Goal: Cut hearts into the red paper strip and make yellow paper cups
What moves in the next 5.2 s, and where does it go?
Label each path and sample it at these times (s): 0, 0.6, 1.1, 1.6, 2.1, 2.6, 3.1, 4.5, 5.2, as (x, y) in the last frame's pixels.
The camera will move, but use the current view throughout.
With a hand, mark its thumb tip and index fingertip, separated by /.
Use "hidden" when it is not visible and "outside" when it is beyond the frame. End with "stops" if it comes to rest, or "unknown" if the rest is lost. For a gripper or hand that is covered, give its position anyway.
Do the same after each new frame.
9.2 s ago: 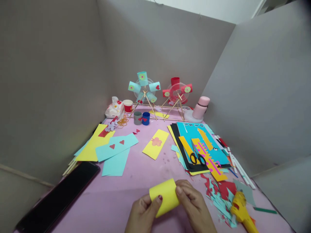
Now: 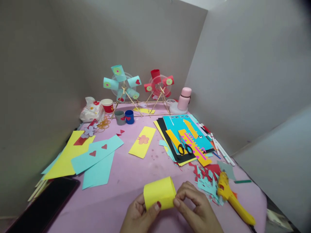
yellow paper cup with red butterfly: (159, 194) (160, 195) (161, 195) (159, 194) (157, 191) (156, 187) (156, 185) (148, 167) (149, 165)
left hand: (164, 201)/(165, 190) (163, 202)/(163, 188) (163, 203)/(163, 190) (157, 198)/(160, 187) (155, 199)/(155, 191) (149, 206)/(160, 201) (142, 198)/(150, 197) (139, 189)/(140, 164) (134, 174)/(136, 166)
right hand: (175, 197)/(178, 209) (175, 193)/(181, 205) (169, 198)/(173, 208) (171, 193)/(172, 206) (168, 197)/(166, 196) (168, 189)/(165, 175) (168, 180)/(165, 184) (153, 178)/(149, 159) (157, 163)/(158, 165)

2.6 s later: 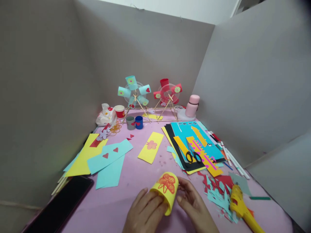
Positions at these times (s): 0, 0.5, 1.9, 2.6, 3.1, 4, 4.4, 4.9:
yellow paper cup with red butterfly: (165, 191) (165, 189) (157, 171) (158, 169) (154, 173) (159, 172) (159, 172) (160, 169)
left hand: (159, 209)/(170, 205) (152, 201)/(160, 200) (148, 193)/(149, 168) (145, 176)/(146, 169) (147, 176)/(146, 182) (155, 180)/(155, 190) (158, 180)/(156, 191) (152, 171)/(147, 182)
right hand: (177, 195)/(174, 180) (177, 185)/(174, 190) (162, 182)/(159, 163) (166, 168)/(167, 170) (162, 181)/(164, 172) (160, 181)/(162, 190) (161, 180)/(161, 190) (160, 171)/(164, 187)

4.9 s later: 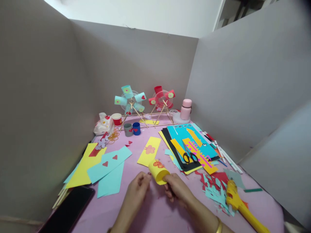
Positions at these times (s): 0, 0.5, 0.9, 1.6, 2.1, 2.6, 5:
yellow paper cup with red butterfly: (159, 172) (163, 188) (161, 191) (169, 195) (163, 194) (149, 180) (144, 130)
yellow paper strip with pink flower: (149, 151) (149, 151) (149, 151) (149, 151) (149, 151) (149, 151) (147, 157)
left hand: (151, 175)/(148, 185) (148, 176)/(144, 190) (153, 180)/(151, 190) (155, 185)/(156, 195) (150, 182)/(153, 182) (140, 170)/(144, 175) unknown
right hand: (160, 174)/(164, 189) (166, 185)/(165, 192) (164, 188)/(164, 195) (164, 191)/(163, 197) (165, 195)/(162, 199) (164, 180)/(160, 173) (158, 149)/(160, 148)

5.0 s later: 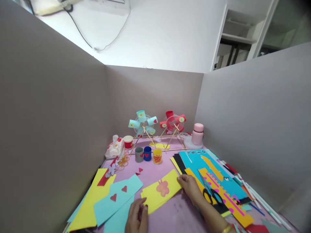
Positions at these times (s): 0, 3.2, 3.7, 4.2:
yellow paper strip with pink flower: (162, 190) outside outside outside
yellow paper strip with dark butterfly: (158, 188) (166, 191) stops
right hand: (174, 179)/(176, 179) (199, 218)/(193, 231) (202, 208)/(198, 221) (200, 220)/outside

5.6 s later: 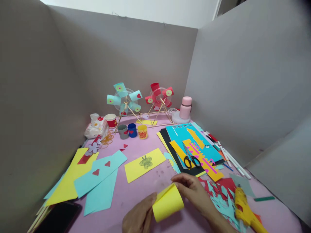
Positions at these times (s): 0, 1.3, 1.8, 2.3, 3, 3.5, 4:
yellow paper strip with pink flower: (168, 203) (158, 190) (158, 189) (160, 186) (162, 185) (156, 189) (159, 212)
left hand: (150, 208)/(157, 200) (152, 194)/(154, 200) (152, 194)/(154, 196) (157, 201)/(159, 202) (156, 197)/(157, 195) (144, 192)/(143, 193) (144, 187)/(144, 191)
right hand: (173, 183)/(172, 186) (166, 187)/(163, 195) (166, 185)/(161, 189) (170, 183)/(168, 188) (174, 178)/(169, 189) (164, 198)/(167, 204) (165, 201)/(169, 208)

